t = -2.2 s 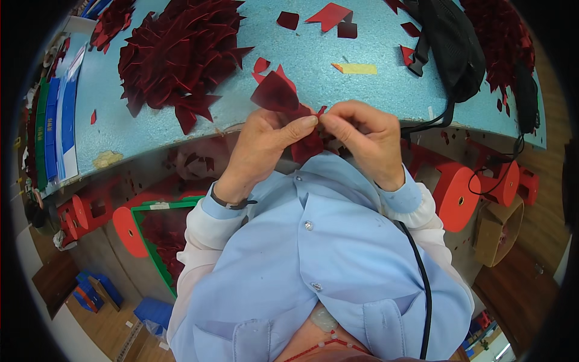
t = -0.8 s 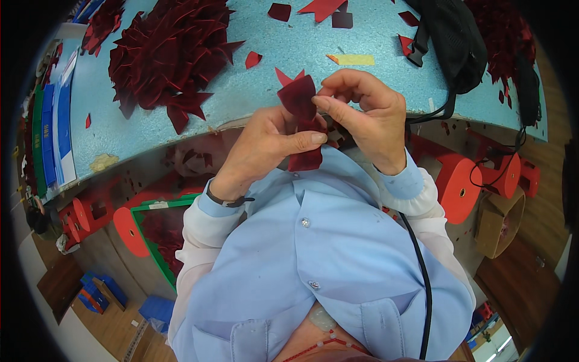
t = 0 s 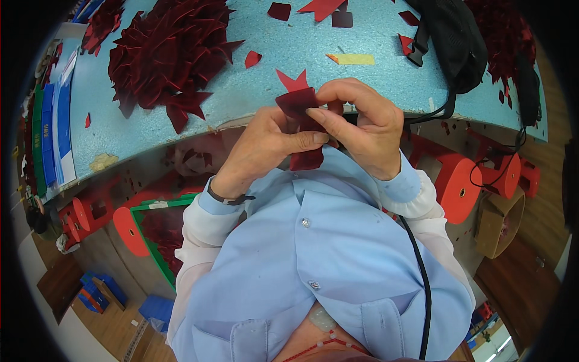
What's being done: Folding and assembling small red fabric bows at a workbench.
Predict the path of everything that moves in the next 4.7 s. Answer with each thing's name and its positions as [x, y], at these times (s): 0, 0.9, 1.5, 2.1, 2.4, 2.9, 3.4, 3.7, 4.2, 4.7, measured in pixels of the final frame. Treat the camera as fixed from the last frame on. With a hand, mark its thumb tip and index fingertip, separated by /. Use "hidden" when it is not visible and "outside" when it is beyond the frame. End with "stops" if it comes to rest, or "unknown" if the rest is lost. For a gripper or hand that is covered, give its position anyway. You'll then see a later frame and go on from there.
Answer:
dark red velvet ribbon bow: [305, 124] [312, 127] [314, 128] [320, 107] [322, 105] [318, 101] [313, 98] [305, 96] [317, 85] [306, 82]
left hand: [324, 133]/[331, 118] [324, 145]/[316, 139] [326, 152]/[308, 151] [303, 132]/[302, 109] [310, 147]/[299, 126] [309, 136]/[300, 125] [300, 125]/[297, 114] [298, 123]/[295, 113] [304, 114]/[298, 108] [308, 110]/[300, 108]
right hand: [319, 114]/[324, 100] [316, 101]/[318, 105] unknown

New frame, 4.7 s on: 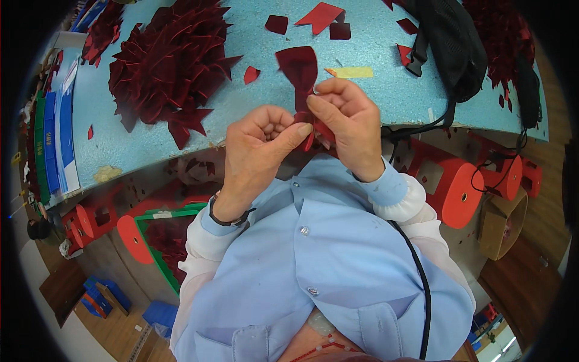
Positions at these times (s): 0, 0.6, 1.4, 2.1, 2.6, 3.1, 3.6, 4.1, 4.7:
dark red velvet ribbon bow: [304, 100] [313, 108] [317, 115] [322, 119] [327, 124] [329, 122] [332, 122] [340, 133] [308, 115]
left hand: [306, 128]/[299, 126] [304, 136]/[300, 129] [314, 140]/[313, 130] [321, 147]/[313, 145] [325, 153]/[317, 152] [323, 154]/[326, 140] [322, 153]/[323, 140] [313, 143]/[312, 121] [302, 142]/[297, 126]
right hand: [315, 104]/[309, 97] [320, 101]/[324, 92] [325, 93]/[322, 100] [331, 88]/[331, 108] [333, 89]/[332, 109] [337, 87]/[334, 108] [341, 87]/[338, 107] [350, 100]/[344, 95] [353, 114]/[339, 108]

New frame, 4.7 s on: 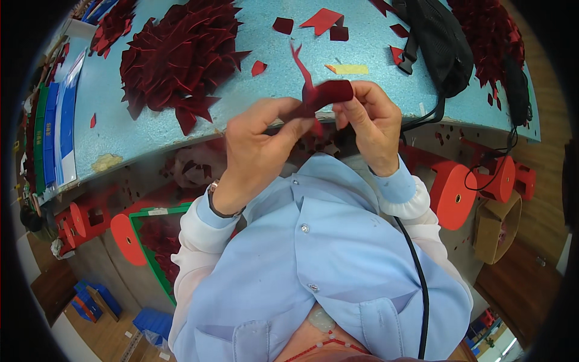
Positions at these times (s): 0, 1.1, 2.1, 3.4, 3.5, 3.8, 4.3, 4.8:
dark red velvet ribbon bow: [312, 100] [300, 101] [315, 114] [307, 116] [307, 118] [308, 112] [302, 128] [312, 133]
left hand: [307, 124]/[302, 109] [293, 98]/[295, 97] [300, 105]/[303, 108] [298, 125]/[309, 106] [302, 130]/[312, 111] [304, 119]/[307, 107] [303, 133]/[307, 118] [305, 138]/[308, 125]
right hand: [352, 99]/[340, 96] [316, 118]/[312, 105] [332, 96]/[325, 95] [323, 124]/[324, 110] [322, 124]/[323, 111] [326, 122]/[323, 113] [318, 134]/[314, 131] [324, 135]/[317, 129]

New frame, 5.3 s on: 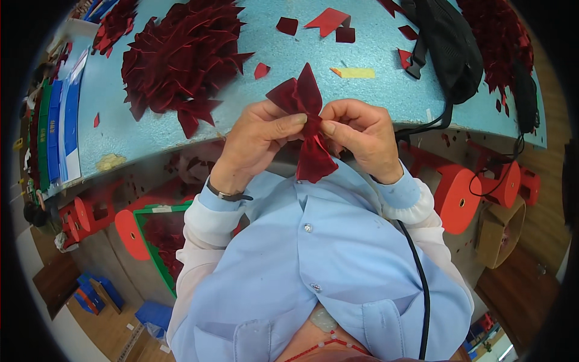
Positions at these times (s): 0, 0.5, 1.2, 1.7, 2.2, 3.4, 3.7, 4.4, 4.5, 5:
dark red velvet ribbon bow: [310, 125] [312, 125] [320, 129] [315, 131] [315, 128] [315, 132] [314, 136] [306, 132] [307, 131] [311, 130]
left hand: [297, 115]/[310, 109] [297, 119]/[302, 122] [305, 117]/[306, 118] [306, 115]/[311, 111] [305, 114]/[311, 110] [316, 143]/[319, 122] [310, 151]/[317, 130] [314, 127]/[314, 120] [317, 129]/[318, 122] [311, 139]/[313, 123]
right hand: [325, 126]/[319, 119] [327, 133]/[329, 126] [329, 135]/[337, 128] [326, 137]/[330, 128] [329, 132]/[334, 123] [333, 136]/[331, 129] [337, 149]/[331, 140] [314, 144]/[313, 134] [323, 120]/[323, 111] [334, 108]/[326, 101]

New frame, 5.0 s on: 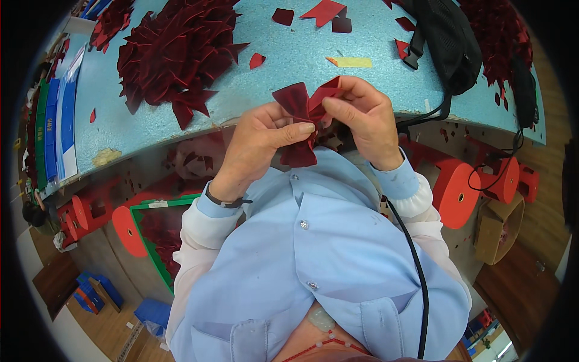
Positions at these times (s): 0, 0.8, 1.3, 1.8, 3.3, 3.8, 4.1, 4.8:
dark red velvet ribbon bow: [306, 118] [310, 119] [315, 121] [314, 114] [313, 109] [319, 103] [322, 100] [327, 102]
left hand: [307, 126]/[308, 111] [308, 125]/[313, 112] [309, 113]/[312, 113] [308, 114]/[308, 117] [307, 114]/[311, 109] [308, 129]/[308, 111] [302, 125]/[304, 105] [282, 109]/[293, 99]
right hand: [330, 95]/[322, 88] [331, 106]/[324, 92] [329, 94]/[322, 92] [329, 84]/[318, 87] [329, 83]/[320, 86] [342, 81]/[332, 79] [350, 75]/[337, 75] [360, 80]/[348, 75]

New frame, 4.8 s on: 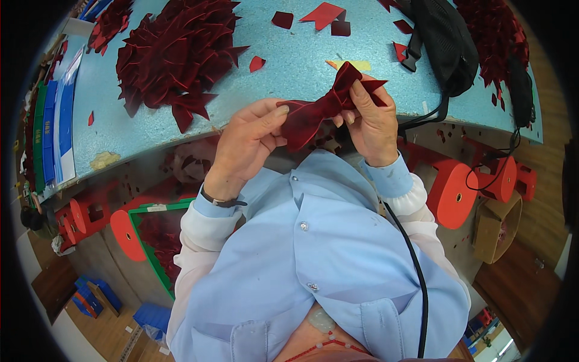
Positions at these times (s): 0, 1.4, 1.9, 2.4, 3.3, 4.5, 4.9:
dark red velvet ribbon bow: [327, 105] [315, 98] [315, 111] [323, 101] [322, 105] [321, 104] [322, 94]
left hand: [283, 112]/[294, 102] [280, 101]/[285, 89] [283, 102]/[285, 90] [285, 98]/[287, 79] [273, 90]/[282, 77] [282, 100]/[269, 70] [281, 98]/[281, 73]
right hand: [359, 83]/[348, 78] [352, 92]/[338, 81] [349, 87]/[347, 71] [353, 87]/[341, 88] [362, 99]/[356, 85] [351, 88]/[335, 92] [345, 85]/[325, 90]

